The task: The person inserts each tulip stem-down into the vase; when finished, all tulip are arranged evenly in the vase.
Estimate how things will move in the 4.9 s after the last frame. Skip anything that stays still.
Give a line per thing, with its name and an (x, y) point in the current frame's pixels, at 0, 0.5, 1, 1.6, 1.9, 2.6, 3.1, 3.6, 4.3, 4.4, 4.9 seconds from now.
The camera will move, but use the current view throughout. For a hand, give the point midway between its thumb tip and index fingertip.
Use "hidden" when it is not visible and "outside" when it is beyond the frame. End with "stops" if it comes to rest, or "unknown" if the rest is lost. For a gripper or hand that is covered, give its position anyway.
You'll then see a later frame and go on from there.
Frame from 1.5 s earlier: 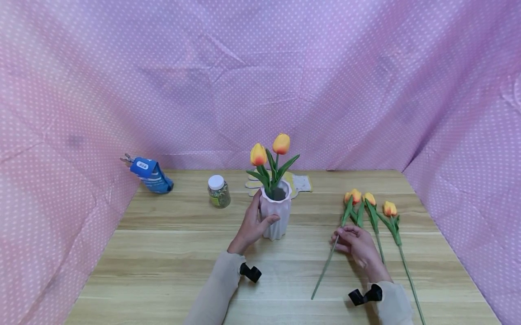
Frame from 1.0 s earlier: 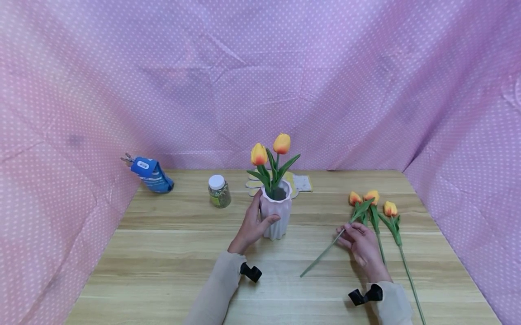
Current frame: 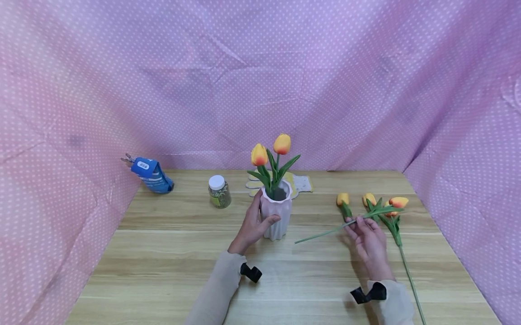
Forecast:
yellow-orange tulip: (370, 214) (377, 211) (388, 203) (398, 187) (400, 181) (391, 164) (374, 158) (366, 157) (335, 166) (330, 168) (316, 172)
right hand: (360, 220) (367, 216) (377, 207) (386, 190) (388, 184) (372, 168) (353, 164) (346, 163) (317, 173) (313, 175) (299, 180)

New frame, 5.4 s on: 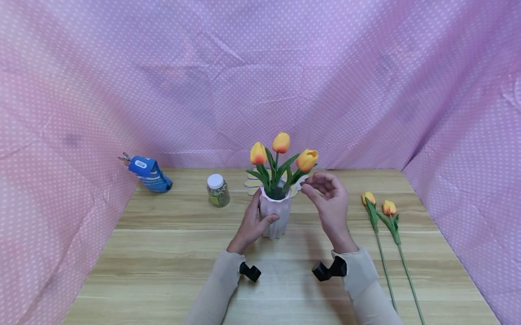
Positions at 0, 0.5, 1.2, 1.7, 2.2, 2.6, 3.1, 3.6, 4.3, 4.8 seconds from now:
right hand: (308, 183) (330, 187) (352, 209) (350, 225) (353, 238) (351, 245) (350, 244) (350, 243) (348, 242) (345, 236)

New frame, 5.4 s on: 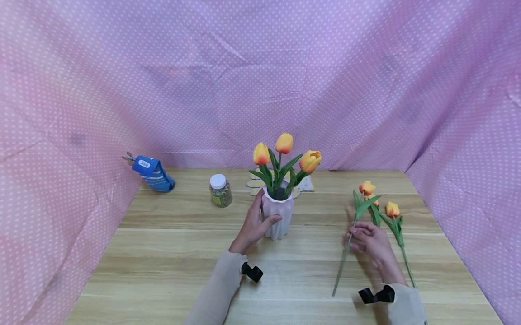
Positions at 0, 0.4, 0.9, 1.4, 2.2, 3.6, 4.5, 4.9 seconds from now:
yellow-orange tulip: (358, 214) (368, 213) (375, 213) (385, 212) (395, 198) (385, 176) (366, 175) (356, 179)
right hand: (352, 229) (357, 226) (363, 223) (372, 218) (381, 202) (366, 176) (344, 176) (334, 180)

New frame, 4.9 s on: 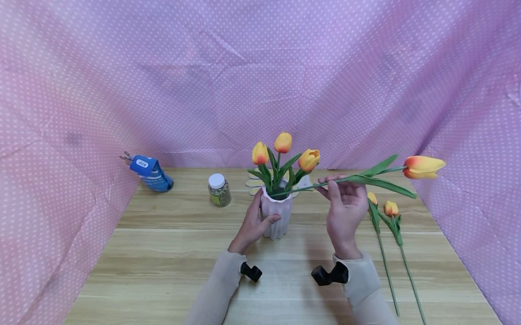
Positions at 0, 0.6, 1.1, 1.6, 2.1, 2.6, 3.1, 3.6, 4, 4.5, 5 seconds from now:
yellow-orange tulip: (355, 179) (340, 182) (324, 182) (309, 185) (295, 193) (294, 193) (293, 193) (283, 189) (287, 193) stops
right hand: (333, 180) (318, 183) (304, 187) (294, 190) (297, 197) (306, 203) (306, 198) (298, 196) (294, 201) (313, 208) (347, 209)

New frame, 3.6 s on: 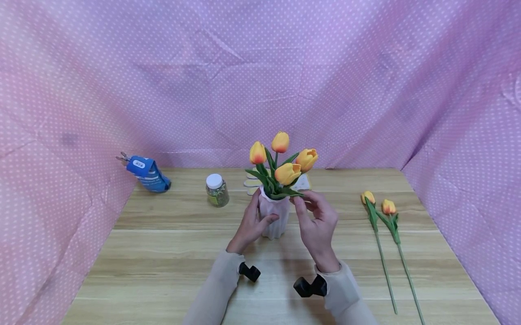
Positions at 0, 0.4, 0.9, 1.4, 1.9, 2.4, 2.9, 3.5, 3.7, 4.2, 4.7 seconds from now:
right hand: (296, 196) (292, 201) (311, 207) (345, 208) (378, 210) (383, 216) (380, 221) (382, 229) (380, 231) (378, 236) (379, 239)

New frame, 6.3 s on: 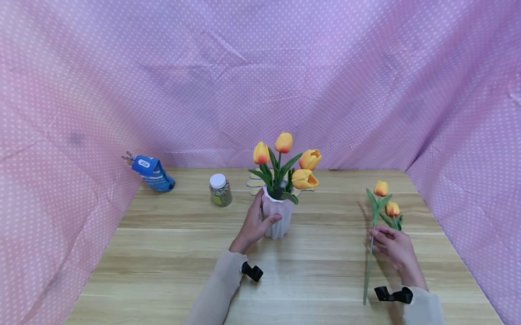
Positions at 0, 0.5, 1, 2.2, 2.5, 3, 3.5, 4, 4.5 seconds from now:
yellow-orange tulip: (376, 216) (381, 213) (390, 209) (408, 193) (405, 188) (401, 175) (395, 166) stops
right hand: (373, 232) (376, 228) (380, 225) (390, 205) (388, 199) (377, 187) (370, 175) (367, 169) (366, 168)

